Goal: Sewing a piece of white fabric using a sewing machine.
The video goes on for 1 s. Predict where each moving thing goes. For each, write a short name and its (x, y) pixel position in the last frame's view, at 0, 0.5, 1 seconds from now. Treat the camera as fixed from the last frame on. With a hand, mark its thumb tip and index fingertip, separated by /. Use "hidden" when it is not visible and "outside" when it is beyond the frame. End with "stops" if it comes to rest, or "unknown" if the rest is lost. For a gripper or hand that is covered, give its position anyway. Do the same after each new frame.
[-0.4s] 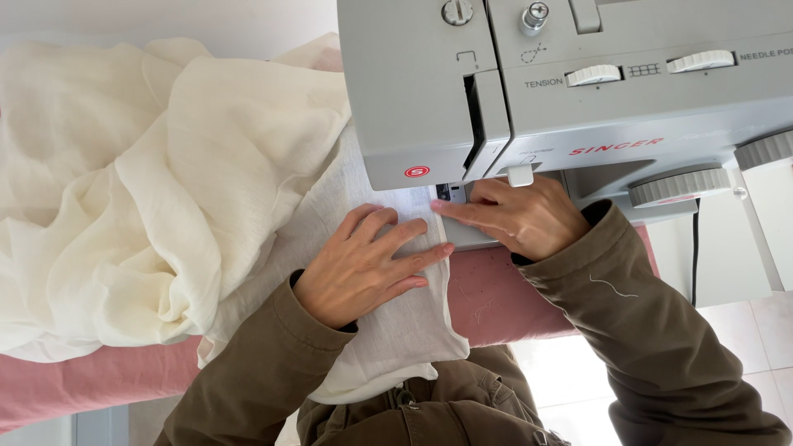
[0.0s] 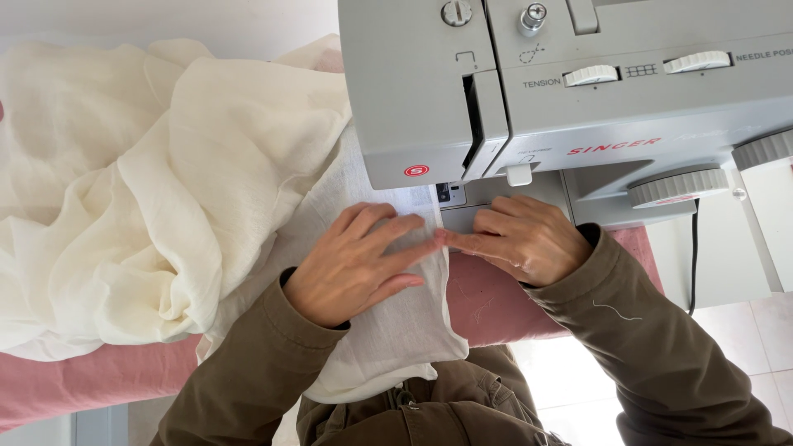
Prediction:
right hand: (476, 250)/(439, 230) (459, 274)/(456, 245) (448, 269)/(462, 272)

